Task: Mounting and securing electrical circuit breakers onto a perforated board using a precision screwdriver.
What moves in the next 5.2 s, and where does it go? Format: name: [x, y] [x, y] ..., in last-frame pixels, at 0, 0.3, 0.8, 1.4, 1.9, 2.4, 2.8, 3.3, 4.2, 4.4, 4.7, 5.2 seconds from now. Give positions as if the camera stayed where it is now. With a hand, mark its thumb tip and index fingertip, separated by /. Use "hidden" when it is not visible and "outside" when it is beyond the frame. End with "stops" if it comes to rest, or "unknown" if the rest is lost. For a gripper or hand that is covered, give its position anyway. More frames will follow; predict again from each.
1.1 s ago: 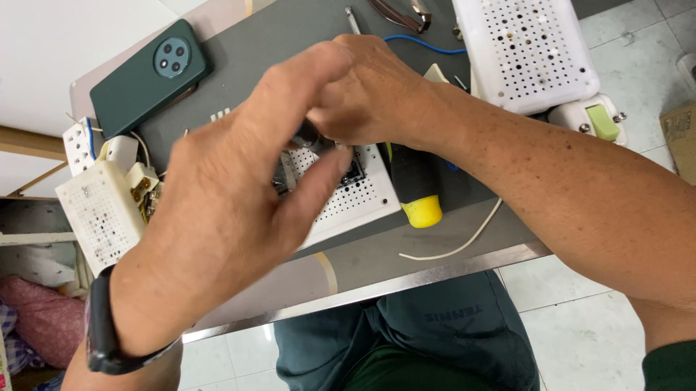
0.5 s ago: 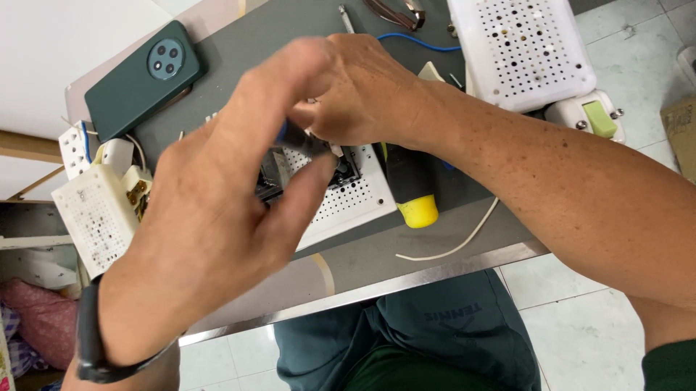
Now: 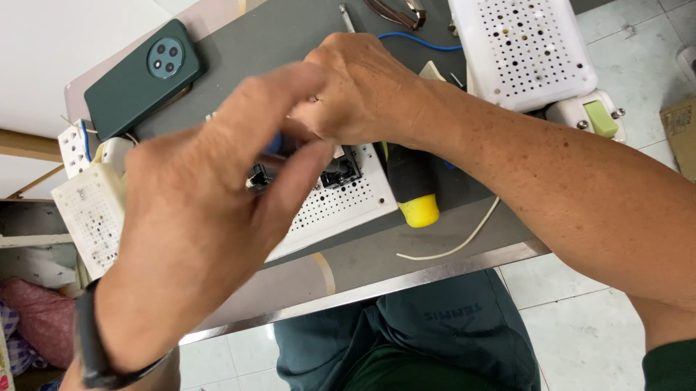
black precision screwdriver with blue cap: [291, 148] [308, 157] [301, 147] [291, 139] [287, 139] [292, 149] [288, 141] [286, 145] [272, 154] [304, 159] [307, 155] [289, 142]
left hand: [325, 143]/[317, 88] [304, 154]/[326, 114] [324, 152]/[325, 87] [321, 165]/[317, 55] [310, 151]/[298, 60] [321, 149]/[308, 73] [313, 155]/[297, 46] [313, 148]/[292, 56] [308, 138]/[270, 147] [307, 179]/[320, 104] [312, 170]/[314, 62] [321, 139]/[290, 58]
right hand: [306, 111]/[341, 92] [297, 124]/[343, 100] [308, 123]/[343, 100] [297, 103]/[334, 98] [297, 100]/[339, 99] [297, 100]/[336, 91] [286, 107]/[334, 101] [293, 102]/[339, 96] [302, 97]/[342, 94] [293, 123]/[340, 100] [287, 112]/[332, 114] [299, 98]/[341, 98]

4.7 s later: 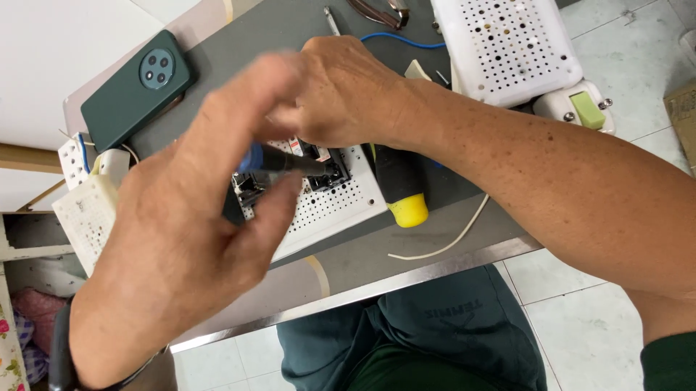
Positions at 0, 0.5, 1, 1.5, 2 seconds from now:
black precision screwdriver with blue cap: [283, 162] [264, 150] [274, 153] [280, 162] [297, 164]
left hand: [291, 175]/[281, 70] [299, 144]/[258, 67] [283, 164]/[257, 64] [285, 135]/[252, 100] [269, 145]/[294, 107]
right hand: [273, 118]/[318, 117] [285, 103]/[326, 101] [277, 105]/[327, 107] [285, 102]/[327, 98] [302, 109]/[328, 102]

